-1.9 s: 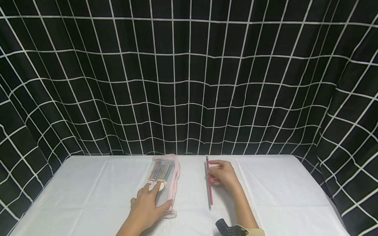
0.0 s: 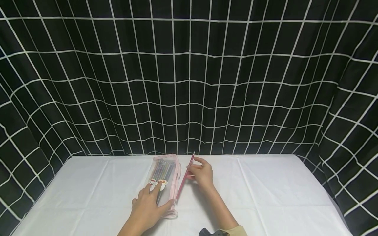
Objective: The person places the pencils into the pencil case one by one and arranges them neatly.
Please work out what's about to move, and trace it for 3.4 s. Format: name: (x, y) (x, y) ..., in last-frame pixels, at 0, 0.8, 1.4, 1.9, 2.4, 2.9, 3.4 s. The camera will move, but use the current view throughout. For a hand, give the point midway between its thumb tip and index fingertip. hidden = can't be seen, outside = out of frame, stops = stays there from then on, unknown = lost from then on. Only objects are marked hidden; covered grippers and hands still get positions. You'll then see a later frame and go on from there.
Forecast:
red pencil: (185, 178) (177, 181) (175, 183) (173, 184) hidden hidden hidden
right hand: (199, 159) (192, 164) (189, 166) (189, 166) (192, 166) (195, 163) (197, 160)

